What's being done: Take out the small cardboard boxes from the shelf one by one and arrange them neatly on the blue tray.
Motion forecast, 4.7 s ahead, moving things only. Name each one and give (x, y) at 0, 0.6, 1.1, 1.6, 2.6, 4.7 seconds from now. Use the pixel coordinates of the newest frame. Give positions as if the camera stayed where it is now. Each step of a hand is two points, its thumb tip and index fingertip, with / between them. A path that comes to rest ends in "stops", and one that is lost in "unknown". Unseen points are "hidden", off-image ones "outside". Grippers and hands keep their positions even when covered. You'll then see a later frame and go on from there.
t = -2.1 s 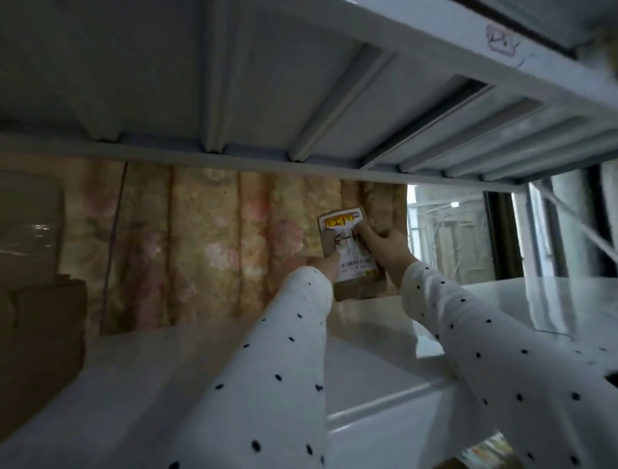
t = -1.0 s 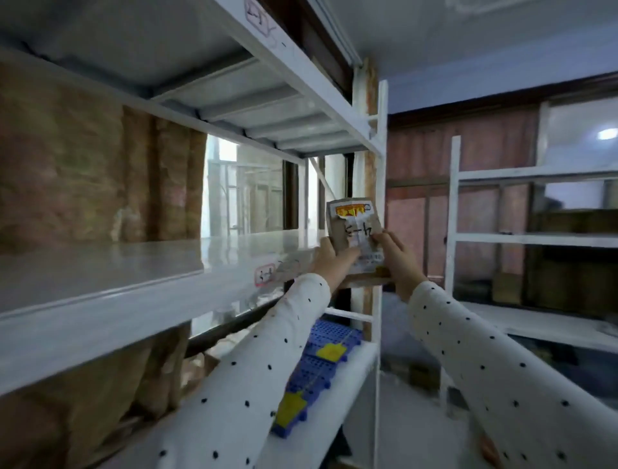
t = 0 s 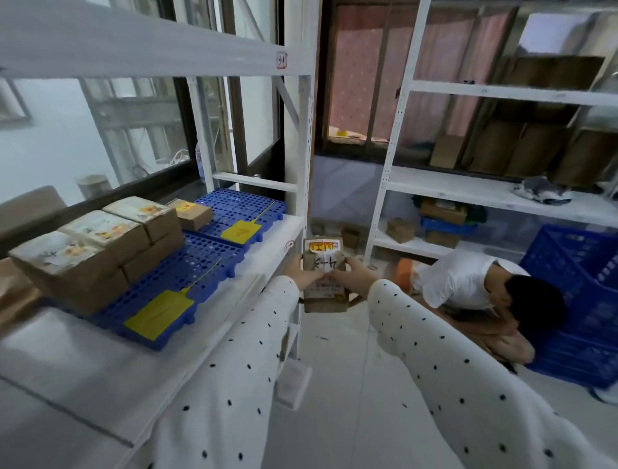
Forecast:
small cardboard box with white label: (324, 275) (315, 218) (274, 205) (231, 192) (205, 195) (296, 154)
left hand: (328, 268)/(313, 257) (326, 203)/(310, 206) (282, 192)/(264, 197) (236, 182)/(221, 187) (195, 192)/(176, 198) (201, 232)/(138, 242)
right hand: (327, 269)/(332, 266) (323, 204)/(324, 207) (284, 193)/(281, 196) (235, 183)/(234, 186) (205, 189)/(203, 191) (211, 222)/(163, 208)

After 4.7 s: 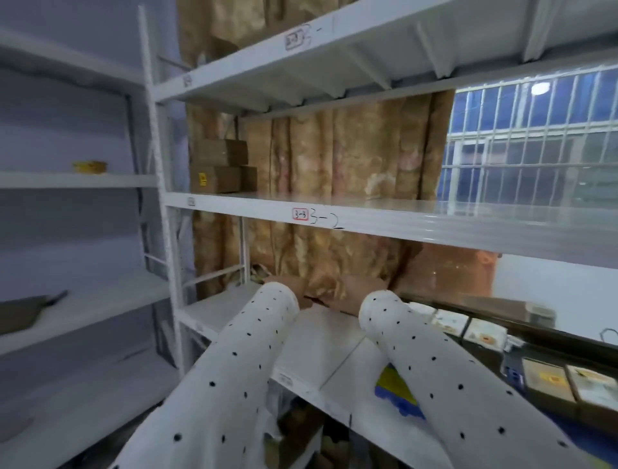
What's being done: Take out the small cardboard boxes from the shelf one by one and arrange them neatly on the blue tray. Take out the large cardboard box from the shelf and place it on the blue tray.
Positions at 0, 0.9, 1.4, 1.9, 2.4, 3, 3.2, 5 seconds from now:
plain cardboard box marked 3-2: (222, 153) (222, 153) (222, 153) (222, 153) (225, 153) (222, 145) (214, 136) (114, 382)
left hand: (314, 301)/(307, 287) (132, 205)/(129, 188) (139, 173)/(132, 165) (158, 164)/(159, 157) (181, 150)/(183, 144) (177, 139)/(188, 135) (164, 137)/(172, 131) (119, 374)/(146, 372)
right hand: (327, 305)/(335, 290) (189, 191)/(198, 186) (194, 164)/(203, 164) (193, 153)/(218, 155) (201, 146)/(219, 148) (195, 135)/(190, 142) (189, 134)/(190, 135) (61, 398)/(71, 408)

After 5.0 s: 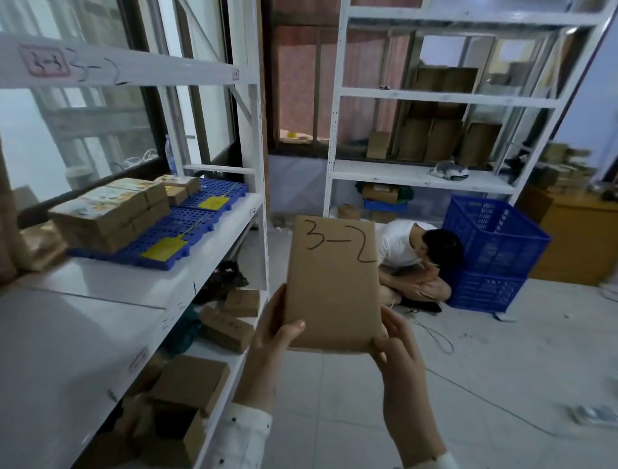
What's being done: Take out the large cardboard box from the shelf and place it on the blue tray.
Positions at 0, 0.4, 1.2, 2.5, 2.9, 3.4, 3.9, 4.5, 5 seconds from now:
plain cardboard box marked 3-2: (332, 284) (306, 209) (299, 169) (223, 176) (219, 173) (214, 169) (214, 167) (205, 163) (202, 163)
left hand: (310, 325)/(297, 291) (284, 226)/(280, 204) (291, 179)/(286, 169) (218, 172)/(213, 174) (218, 171)/(211, 176) (216, 168)/(207, 174) (197, 167)/(185, 165) (205, 178)/(188, 173) (230, 195)/(229, 194)
right hand: (371, 342)/(369, 304) (335, 244)/(332, 225) (320, 175)/(317, 169) (235, 168)/(232, 168) (233, 163)/(227, 162) (230, 166)/(228, 172) (225, 158)/(226, 175) (212, 163)/(207, 157) (209, 163)/(204, 158)

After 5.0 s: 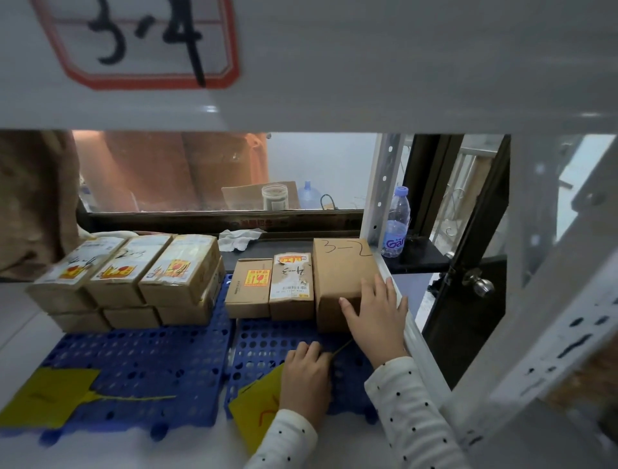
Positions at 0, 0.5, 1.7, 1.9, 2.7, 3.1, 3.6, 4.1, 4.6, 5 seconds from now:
yellow plastic tag marked 2: (259, 408) (253, 389) (269, 373) stops
left hand: (329, 388)/(330, 384) (307, 432)/(328, 400) unknown
right hand: (344, 294)/(362, 274) (347, 300)/(360, 287) (344, 290)/(359, 239) (149, 327)/(196, 270) unknown

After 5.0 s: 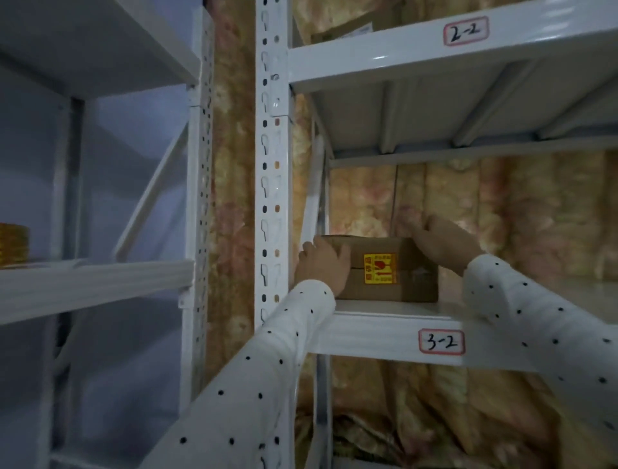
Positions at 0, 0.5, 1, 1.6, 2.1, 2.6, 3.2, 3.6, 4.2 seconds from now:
cardboard box with 4-4 label and fragile stickers: (379, 269) (405, 272) (412, 251) (422, 233) (528, 275) outside hidden hidden hidden
left hand: (343, 243)/(322, 244) (354, 244)/(336, 248) (350, 222)/(339, 235) (352, 224)/(343, 211) (407, 236)/(411, 229) (576, 370)/(607, 353) unknown
right hand: (407, 216)/(420, 223) (434, 232)/(434, 245) (448, 220)/(438, 232) (443, 220)/(436, 222) (461, 335)/outside outside unknown

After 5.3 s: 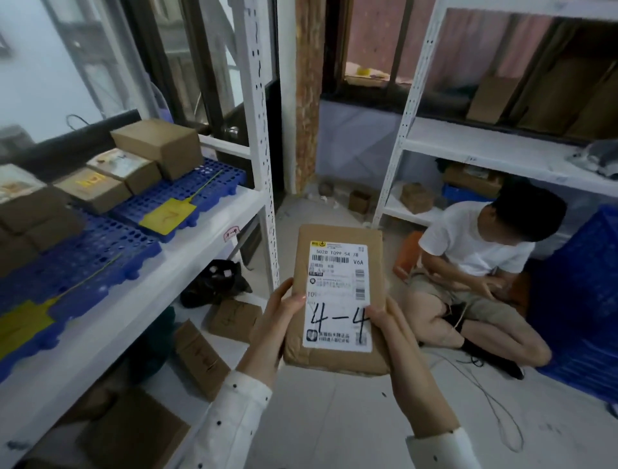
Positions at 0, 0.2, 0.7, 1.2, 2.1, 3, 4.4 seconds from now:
cardboard box with 4-4 label and fragile stickers: (337, 299) (321, 278) (272, 214) (185, 191) (122, 154) stops
left hand: (314, 300)/(310, 278) (302, 263)/(296, 258) (246, 171)/(241, 171) (185, 134)/(186, 140) (125, 94)/(138, 103) (90, 105)/(78, 111) outside
right hand: (364, 309)/(359, 282) (344, 260)/(339, 246) (288, 167)/(279, 168) (233, 118)/(217, 134) (171, 87)/(165, 96) (137, 73)/(135, 71) outside

